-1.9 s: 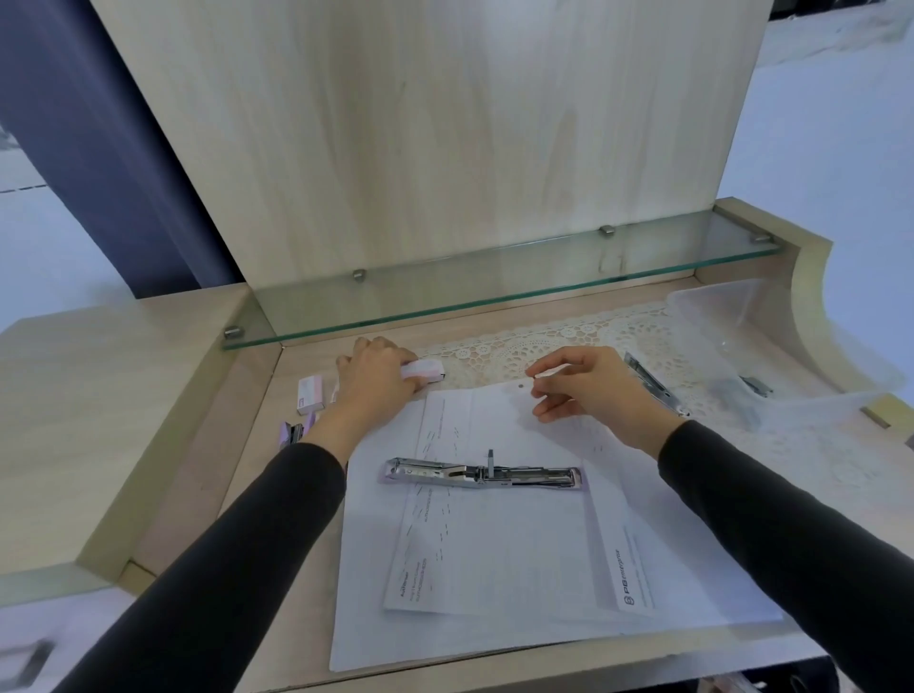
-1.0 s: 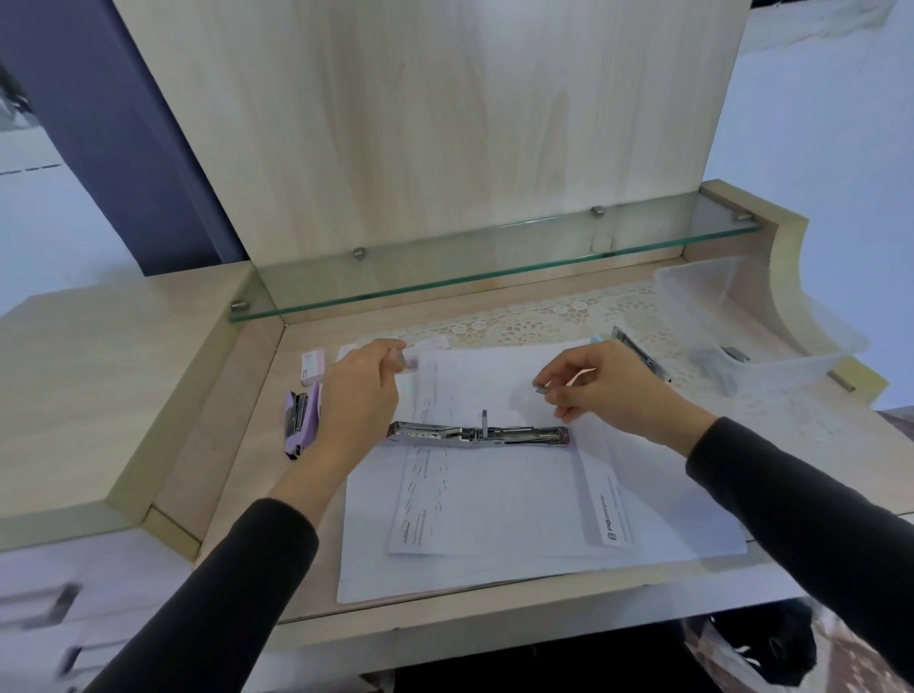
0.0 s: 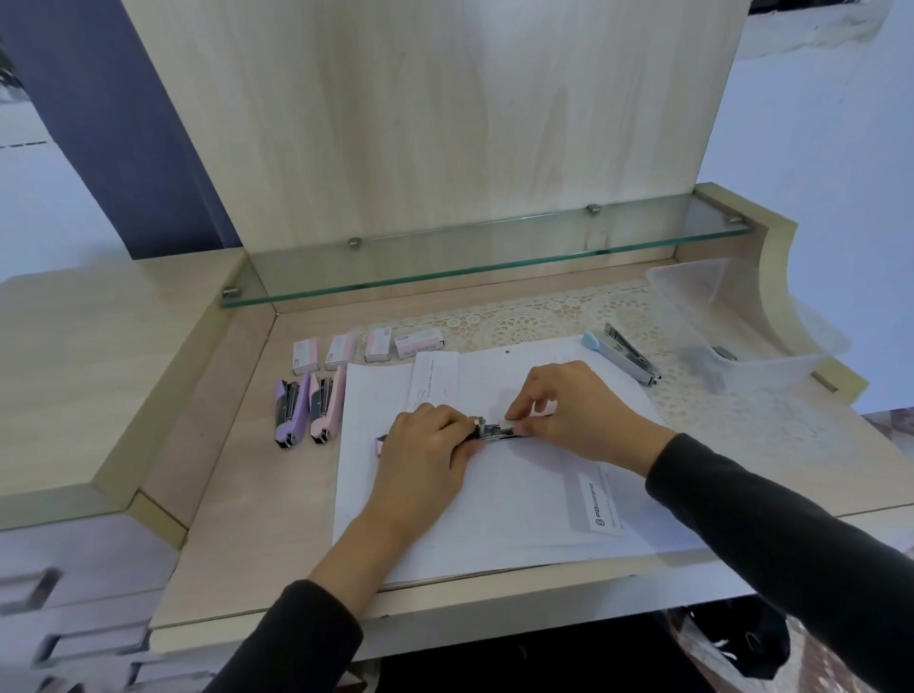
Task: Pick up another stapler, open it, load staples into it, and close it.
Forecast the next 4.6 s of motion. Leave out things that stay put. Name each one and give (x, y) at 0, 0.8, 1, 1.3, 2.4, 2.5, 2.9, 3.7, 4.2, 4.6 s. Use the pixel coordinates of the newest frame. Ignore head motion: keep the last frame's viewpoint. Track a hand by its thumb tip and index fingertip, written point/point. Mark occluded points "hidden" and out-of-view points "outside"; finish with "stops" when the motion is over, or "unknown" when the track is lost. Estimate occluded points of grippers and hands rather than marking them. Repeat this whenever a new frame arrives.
light lavender stapler: (483, 432) (482, 432) (483, 432) (485, 432) (477, 434) (470, 435) (464, 432) (482, 396) (497, 396) (499, 393)
left hand: (476, 433)/(473, 435) (475, 435)/(474, 436) (476, 434)/(475, 435) (478, 436)/(472, 435) (461, 443)/(469, 410) (432, 446)/(436, 406) (405, 420)/(409, 384) (499, 415)/(478, 379) (493, 418)/(494, 393) (485, 415)/(495, 380)
right hand: (510, 424)/(504, 418) (504, 429)/(493, 429) (507, 438)/(502, 434) (548, 438)/(541, 430) (537, 436)/(527, 418) (539, 436)/(528, 416) (536, 432)/(541, 424) (511, 390)/(510, 380) (510, 400)/(494, 365) (507, 413)/(485, 345)

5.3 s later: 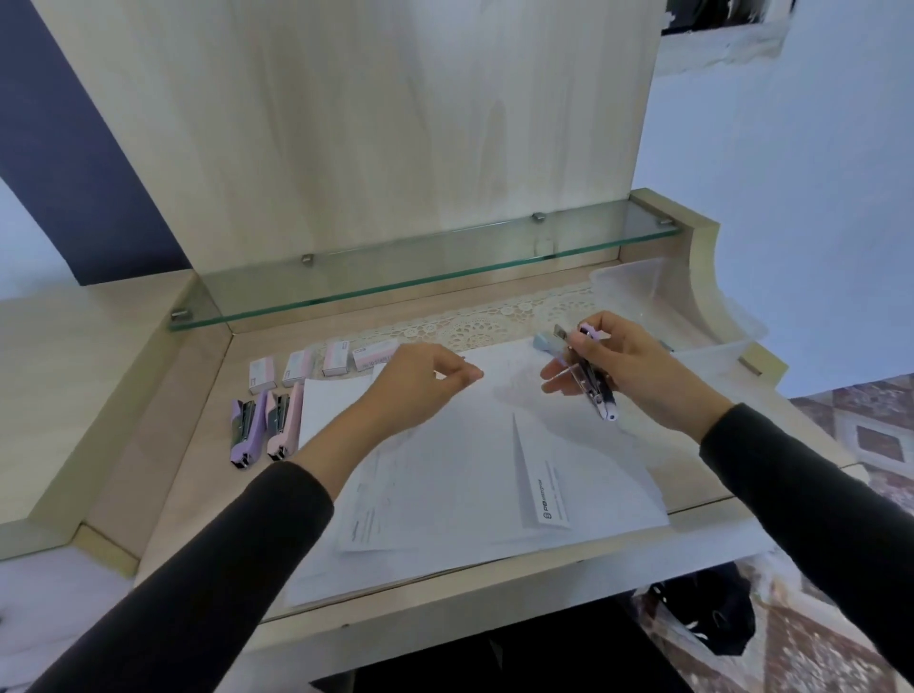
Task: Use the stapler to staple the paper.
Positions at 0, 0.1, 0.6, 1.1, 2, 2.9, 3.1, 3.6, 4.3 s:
light lavender stapler: (594, 379) (611, 384) (603, 384) (567, 342) (548, 349) (549, 392) stops
printed paper with folded edge: (447, 451) (447, 451) (453, 457) (465, 411) (450, 400) (457, 438) (454, 436) (456, 428) (446, 429)
left hand: (479, 367)/(483, 368) (482, 359)/(490, 362) (510, 364)/(499, 345) (512, 289)/(510, 291) (502, 278)/(500, 279) (508, 335)/(496, 291) (508, 330)/(497, 290) (514, 328)/(508, 289) (511, 332)/(511, 288)
right hand: (565, 331)/(573, 343) (576, 331)/(588, 345) (572, 347)/(561, 369) (539, 342)/(542, 342) (524, 348)/(526, 349) (510, 395)/(553, 400) (508, 398)/(548, 398) (511, 394)/(556, 395) (513, 406)/(538, 401)

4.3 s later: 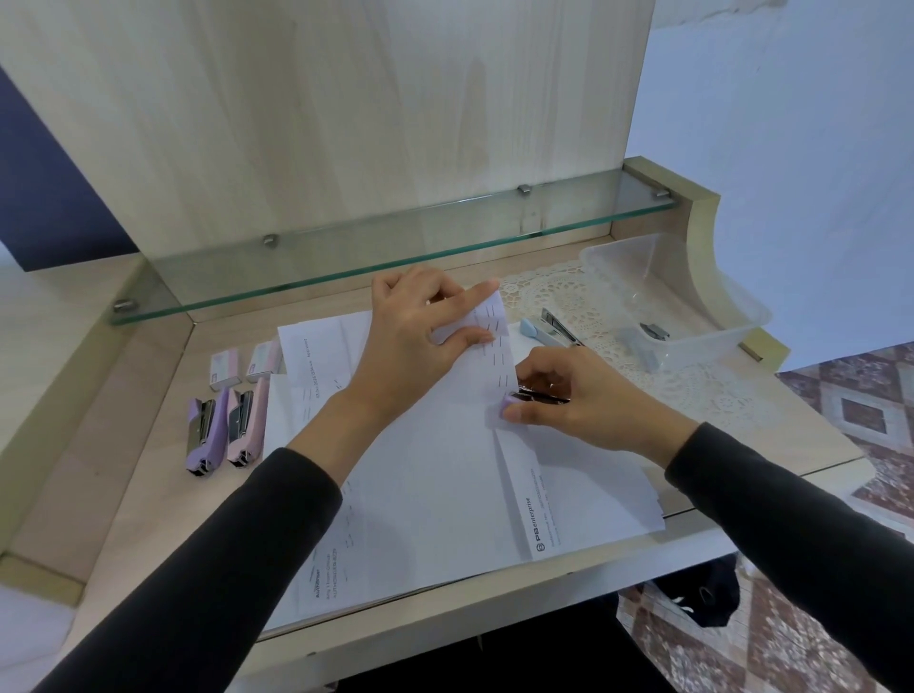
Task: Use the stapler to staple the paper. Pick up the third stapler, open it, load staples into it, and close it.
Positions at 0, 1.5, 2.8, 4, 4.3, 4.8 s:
light lavender stapler: (536, 397) (522, 375) (532, 354) stops
pink stapler: (247, 423) (247, 423) (247, 423) (247, 408) (250, 375) (380, 380)
printed paper with folded edge: (414, 443) (416, 470) stops
left hand: (491, 323)/(491, 272) (429, 399)/(420, 359) (403, 434)/(396, 396) (246, 410)/(228, 434) (246, 397)/(223, 370) (368, 401)/(364, 370)
right hand: (495, 405)/(522, 398) (519, 378)/(525, 385) (473, 408)/(476, 403) (471, 406)/(470, 391) (471, 407)/(471, 391) (423, 394)/(422, 369)

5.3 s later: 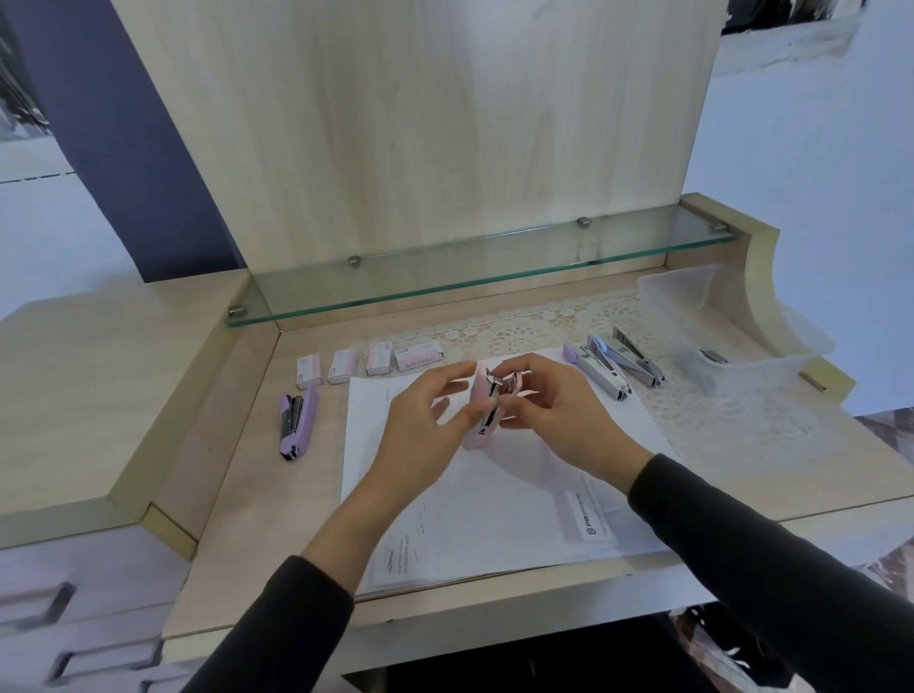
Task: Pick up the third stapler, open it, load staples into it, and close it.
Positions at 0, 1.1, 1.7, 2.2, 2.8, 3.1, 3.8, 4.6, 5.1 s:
pink stapler: (488, 404) (482, 439) (484, 445) (523, 435) (493, 438) (487, 436) (472, 442) (466, 445) (463, 445)
left hand: (488, 391)/(479, 359) (437, 439)/(426, 423) (461, 466)/(472, 423) (480, 455)/(528, 428) (485, 452)/(501, 423) (500, 431)/(499, 425) (463, 448)/(457, 434) stops
right hand: (497, 396)/(490, 378) (540, 421)/(530, 403) (546, 439)/(541, 421) (541, 437)/(533, 422) (532, 440)/(529, 425) (535, 443)/(533, 429) (540, 443)/(532, 434) (521, 443)/(517, 449) (514, 431)/(512, 437)

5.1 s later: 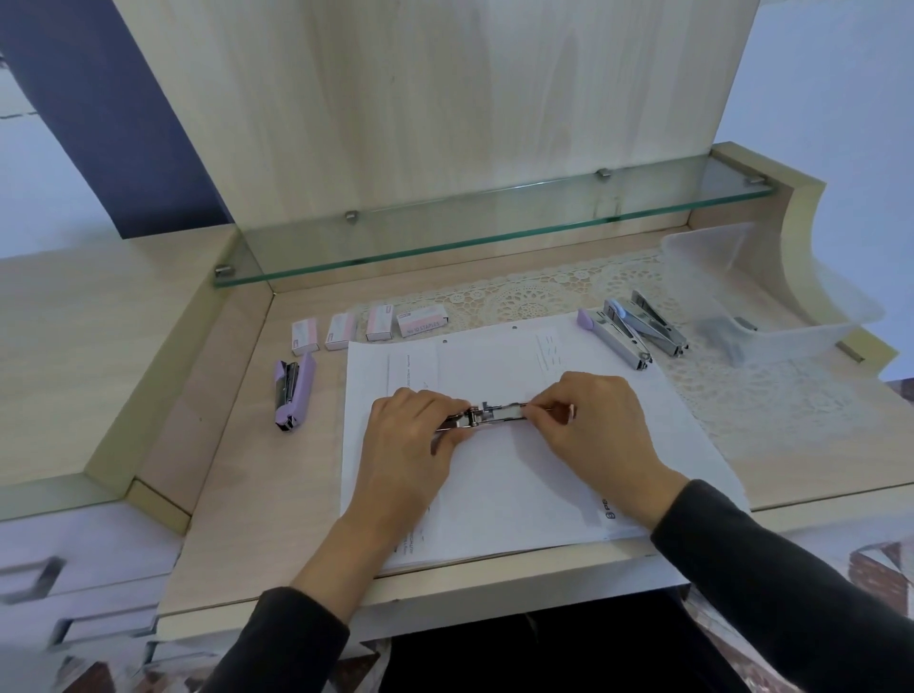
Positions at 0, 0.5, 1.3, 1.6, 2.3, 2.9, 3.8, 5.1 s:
pink and white staple box: (423, 320) (423, 320) (423, 320) (423, 320) (423, 320) (423, 320) (423, 320) (446, 340)
strip of staples: hidden hidden (491, 412) (516, 400) (690, 286) (743, 312) hidden hidden
left hand: (468, 420)/(465, 408) (465, 419)/(460, 406) (458, 426)/(458, 409) (462, 426)/(457, 410) (462, 427)/(455, 411) (462, 425)/(457, 410) (438, 370)/(444, 370) (439, 347)/(438, 316)
right hand: (526, 403)/(524, 409) (524, 402)/(517, 403) (490, 406)/(493, 413) (523, 395)/(529, 403) (704, 280)/(699, 276) (753, 298)/(743, 297) (520, 405)/(509, 379) (482, 333)/(477, 322)

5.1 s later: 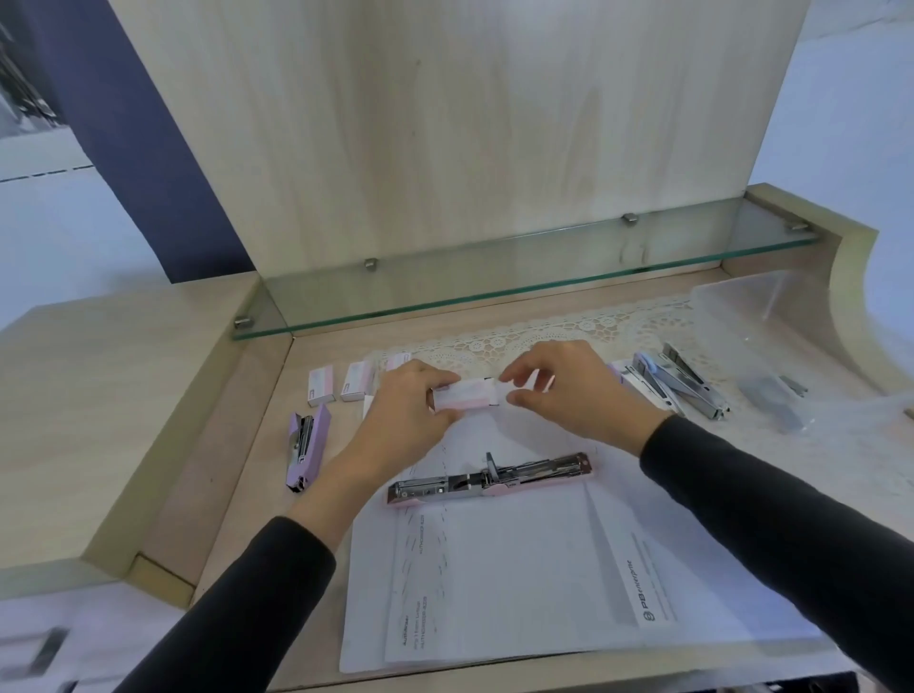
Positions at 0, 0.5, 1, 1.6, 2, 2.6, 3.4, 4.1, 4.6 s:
pink and white staple box: (464, 394) (455, 417) (455, 418) (455, 418) (456, 418) (456, 417) (458, 418) (464, 416) (446, 371)
left hand: (457, 403)/(456, 369) (453, 424)/(449, 388) (452, 428)/(449, 395) (452, 425)/(446, 392) (452, 424)/(446, 390) (451, 427)/(445, 394) (449, 428)/(444, 396) (464, 417)/(461, 382) (441, 377)/(436, 337)
right hand: (502, 391)/(497, 378) (489, 411)/(480, 405) (479, 407)/(490, 411) (511, 403)/(499, 411) (487, 408)/(479, 398) (493, 411)/(490, 403) (518, 398)/(515, 401) (489, 402)/(496, 415) (524, 396)/(506, 383)

